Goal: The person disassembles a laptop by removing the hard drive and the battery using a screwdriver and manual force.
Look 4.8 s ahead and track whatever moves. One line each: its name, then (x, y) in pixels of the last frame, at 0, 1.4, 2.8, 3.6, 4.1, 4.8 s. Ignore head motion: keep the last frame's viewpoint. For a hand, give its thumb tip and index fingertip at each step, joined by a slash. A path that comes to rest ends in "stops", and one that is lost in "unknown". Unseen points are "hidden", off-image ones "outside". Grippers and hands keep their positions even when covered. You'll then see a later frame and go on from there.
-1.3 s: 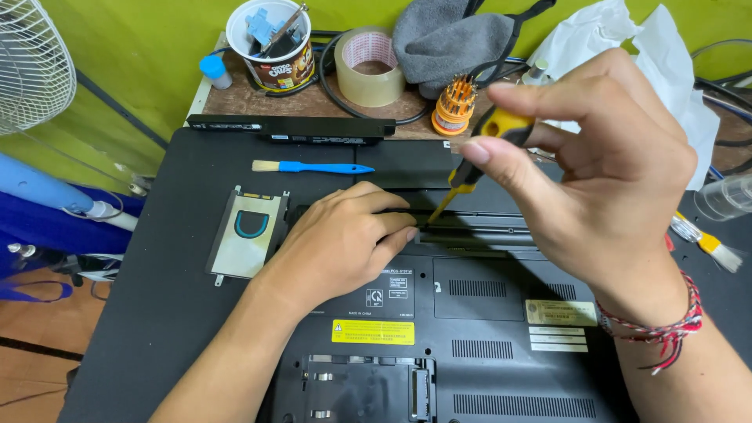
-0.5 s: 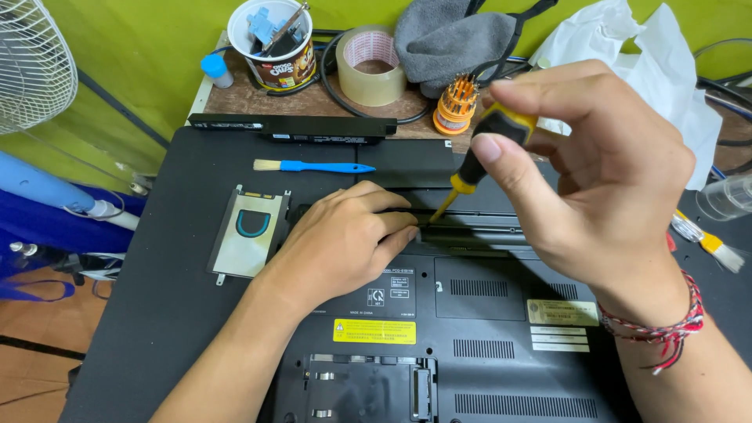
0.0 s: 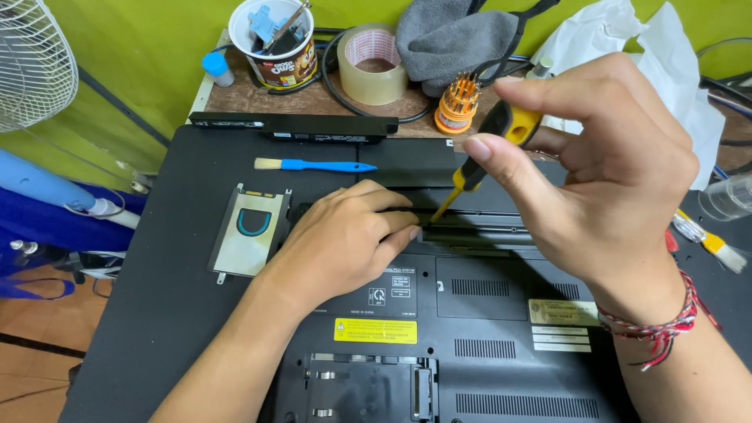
yellow and black screwdriver: (476, 166) (477, 170) (472, 164) (490, 153) outside outside
left hand: (413, 230)/(417, 227) (416, 231)/(416, 228) (416, 232)/(416, 228) (417, 231)/(419, 231) (438, 250)/(434, 233) (622, 274)/(607, 258)
right hand: (471, 130)/(514, 89) (476, 138)/(511, 100) (499, 135)/(506, 95) (507, 126)/(540, 69) outside outside

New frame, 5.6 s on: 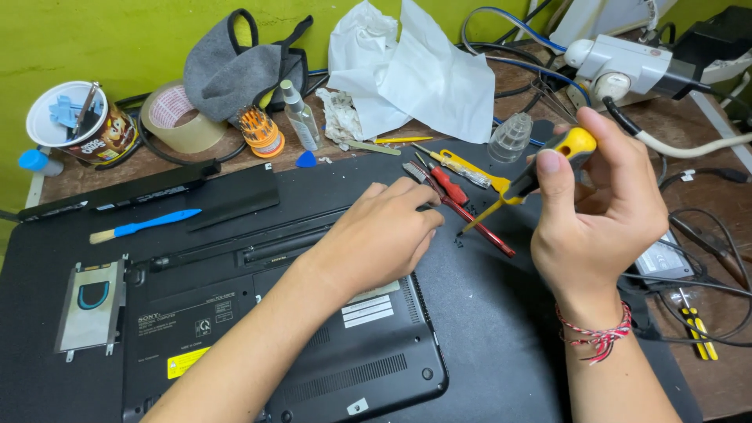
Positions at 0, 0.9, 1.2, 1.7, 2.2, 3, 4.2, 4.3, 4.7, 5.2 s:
yellow and black screwdriver: (525, 182) (570, 162) (551, 164) (554, 166) (553, 176) (515, 190) (530, 198) stops
left hand: (430, 232)/(426, 236) (434, 234)/(445, 231) (432, 234)/(442, 228) (417, 229)/(429, 220) (419, 233)/(429, 223) (412, 231)/(423, 225) (418, 232)/(420, 235) stops
right hand: (554, 148)/(585, 115) (619, 127)/(662, 97) (588, 132)/(629, 104) (600, 133)/(643, 105) (597, 148)/(642, 112) (555, 165)/(590, 124) (597, 191)/(647, 141) (594, 193)/(641, 145) (594, 195)/(640, 142) (600, 197)/(647, 143)

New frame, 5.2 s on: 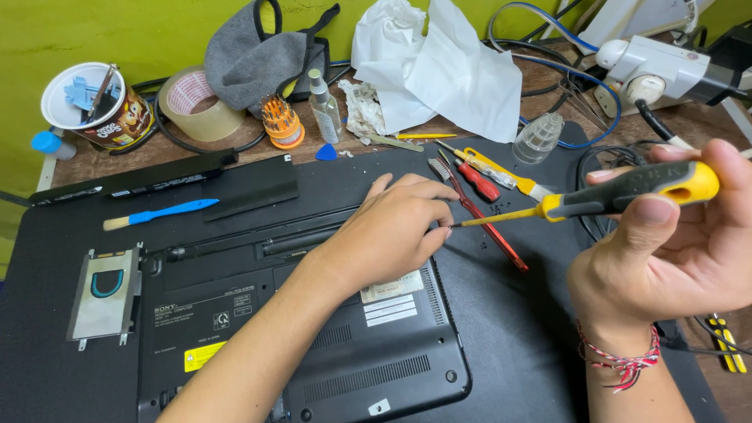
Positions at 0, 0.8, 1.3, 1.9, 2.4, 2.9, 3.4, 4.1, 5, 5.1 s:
yellow and black screwdriver: (582, 203) (612, 188) (583, 169) (592, 180) (566, 198) (568, 203) (562, 203) (295, 179) (333, 158) (338, 156)
tiny black screw: hidden hidden (503, 204) (492, 203) (461, 217) (456, 217) (449, 219) (313, 206) (360, 217) (347, 217)
left hand: (446, 232)/(445, 238) (449, 228)/(444, 231) (461, 228)/(456, 207) (439, 223)/(435, 209) (457, 228)/(458, 222) (453, 231)/(451, 225) (445, 227)/(447, 228) (306, 218)/(305, 214) (351, 225)/(353, 214) (330, 204)/(337, 205)
right hand: (667, 204)/(717, 148) (679, 182)/(742, 140) (612, 141)/(659, 115) (643, 167)/(697, 130) (622, 200)/(678, 153) (627, 212)/(689, 159) (629, 217)/(680, 156) (310, 169)/(327, 114) (332, 133)/(339, 91) (338, 129)/(344, 88)

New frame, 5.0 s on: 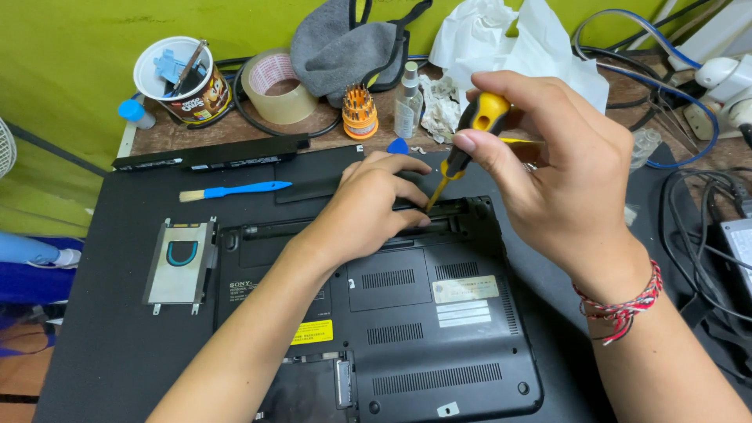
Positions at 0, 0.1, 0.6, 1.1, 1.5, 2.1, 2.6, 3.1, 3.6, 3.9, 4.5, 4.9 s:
yellow and black screwdriver: (461, 154) (463, 152) (468, 152) (461, 157) (462, 155) (459, 157) (456, 159) (445, 173) (441, 164) (417, 167) (424, 162) (414, 162)
left hand: (428, 221)/(429, 210) (412, 198)/(416, 200) (404, 207)/(413, 207) (402, 214)/(421, 222) (402, 215)/(418, 223) (401, 217)/(420, 225) (399, 213)/(419, 222) (370, 218)/(383, 213) (285, 228)/(293, 217) (289, 232)/(290, 218) stops
right hand: (465, 128)/(483, 85) (468, 124)/(486, 83) (480, 116)/(503, 74) (473, 122)/(492, 80) (473, 119)/(495, 78) (471, 123)/(493, 83) (465, 128)/(483, 85) (463, 162)/(446, 132) (435, 139)/(467, 101) (433, 155)/(418, 103) (426, 141)/(437, 99) (433, 138)/(421, 108)

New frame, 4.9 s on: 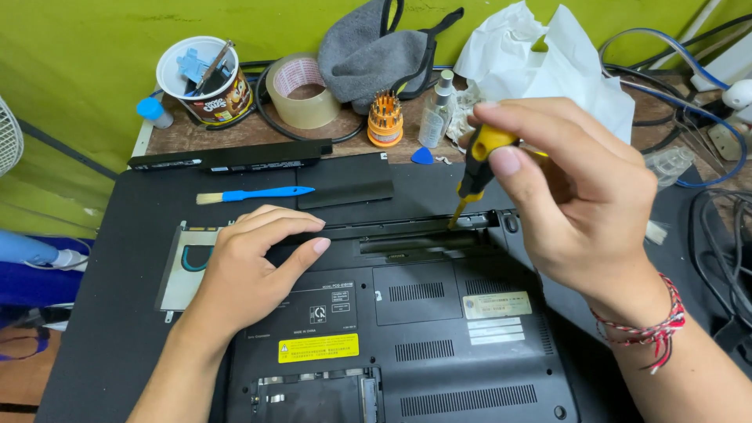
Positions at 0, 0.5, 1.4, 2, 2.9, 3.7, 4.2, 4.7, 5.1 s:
right hand: (501, 148)/(487, 116) (513, 143)/(497, 114) (499, 147)/(533, 120) (502, 139)/(532, 117) (521, 146)/(523, 116) (520, 146)/(520, 119) (507, 145)/(520, 123) (484, 155)/(521, 131) (516, 140)/(514, 121)

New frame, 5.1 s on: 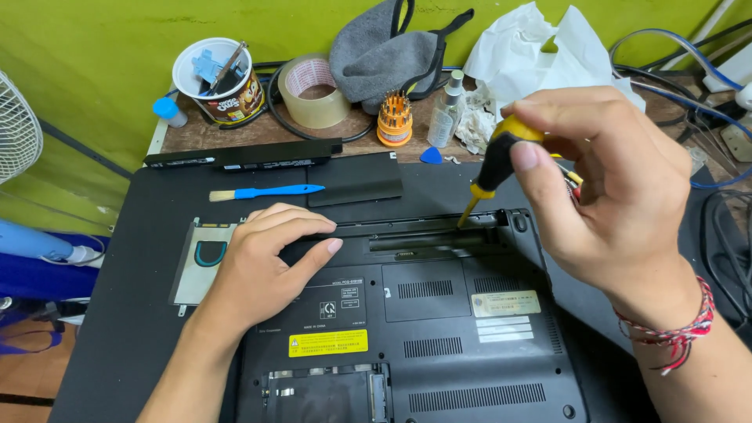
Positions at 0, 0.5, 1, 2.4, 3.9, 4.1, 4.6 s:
yellow and black screwdriver: (493, 173) (496, 173) (496, 177) (521, 104) (424, 197) stops
left hand: (335, 242)/(334, 234) (335, 242)/(332, 236) (336, 244)/(333, 233) (327, 238)/(329, 232) (301, 216)/(313, 228) (228, 192)/(237, 192) (145, 186)/(147, 177)
right hand: (529, 138)/(527, 120) (516, 144)/(529, 114) (498, 151)/(532, 125) (573, 101)/(615, 70) (433, 217)/(439, 216) (432, 204)/(434, 205) (337, 254)/(336, 242)

